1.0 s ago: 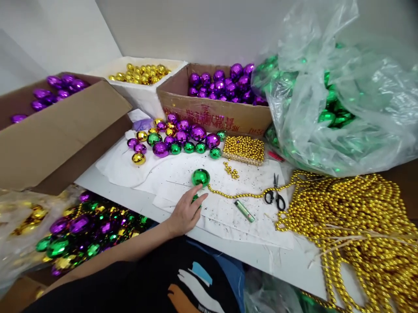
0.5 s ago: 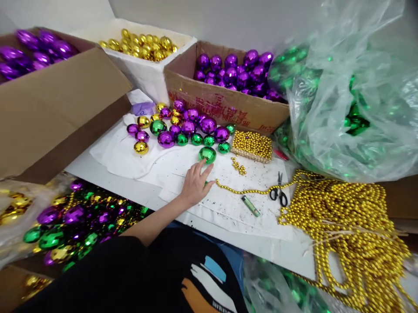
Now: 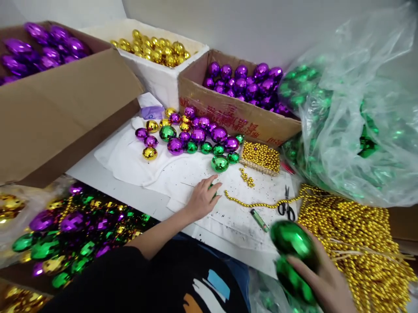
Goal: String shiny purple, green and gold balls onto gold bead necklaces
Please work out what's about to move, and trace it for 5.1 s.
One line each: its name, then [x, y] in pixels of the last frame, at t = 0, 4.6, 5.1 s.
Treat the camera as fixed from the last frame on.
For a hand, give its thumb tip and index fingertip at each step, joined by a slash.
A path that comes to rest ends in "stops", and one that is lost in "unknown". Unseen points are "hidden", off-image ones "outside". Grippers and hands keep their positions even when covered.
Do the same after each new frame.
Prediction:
bunch of shiny green balls: [295, 259] [178, 117] [178, 117]
left hand: [218, 194]/[221, 184] [294, 278]/[300, 290] [296, 287]/[297, 288]

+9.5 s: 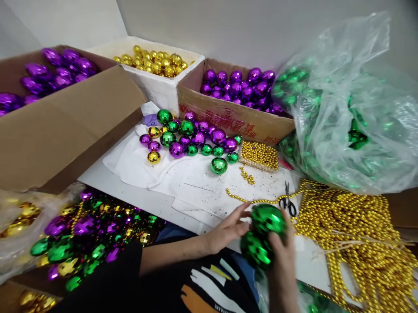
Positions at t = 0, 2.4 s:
bunch of shiny green balls: [263, 235] [175, 114]
left hand: [245, 225]/[250, 208] [174, 109]/[173, 108]
right hand: [272, 231]/[282, 215] [170, 233]/[156, 218]

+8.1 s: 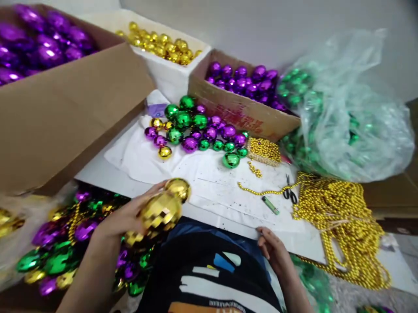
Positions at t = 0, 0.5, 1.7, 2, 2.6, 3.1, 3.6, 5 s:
bunch of shiny gold balls: [161, 211] [209, 154] [214, 118] [204, 125] stops
large faceted gold ball: hidden hidden hidden [213, 149] [204, 188] [210, 163] [213, 163] [213, 163]
gold bead strand with needle: [260, 193] [260, 193] [262, 193] [265, 192] [271, 190] [270, 192] [274, 192] [264, 196]
shiny purple ball: [151, 133] [151, 133] [151, 133] [151, 133] [151, 133] [151, 133] [153, 142] [241, 182]
left hand: [166, 211]/[181, 182] [224, 168]/[217, 145] [219, 122]/[209, 97] [157, 143]/[147, 133] [203, 186]/[198, 168] [219, 167]/[213, 150] [144, 136]/[145, 134] [232, 174]/[241, 178]
right hand: [261, 227]/[256, 227] [266, 229]/[255, 230] [235, 185]/[229, 185] [235, 184]/[233, 187] [256, 184]/[253, 184] [284, 191]/[279, 185] [300, 192]/[299, 193] [294, 221]/[290, 216]

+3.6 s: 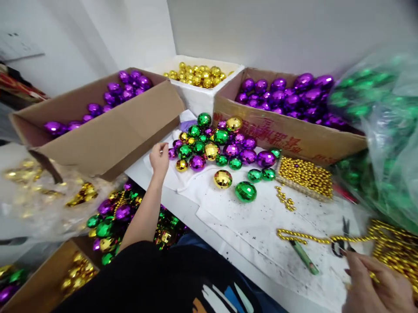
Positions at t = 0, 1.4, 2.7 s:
gold bead strand with needle: [307, 237] [287, 236] [329, 246]
shiny purple ball: [172, 153] [249, 207] [255, 197]
left hand: [167, 148]/[169, 146] [243, 197]/[254, 204] [248, 190]/[256, 193]
right hand: [341, 251]/[343, 251] [320, 292]/[314, 281] [308, 249]/[295, 245]

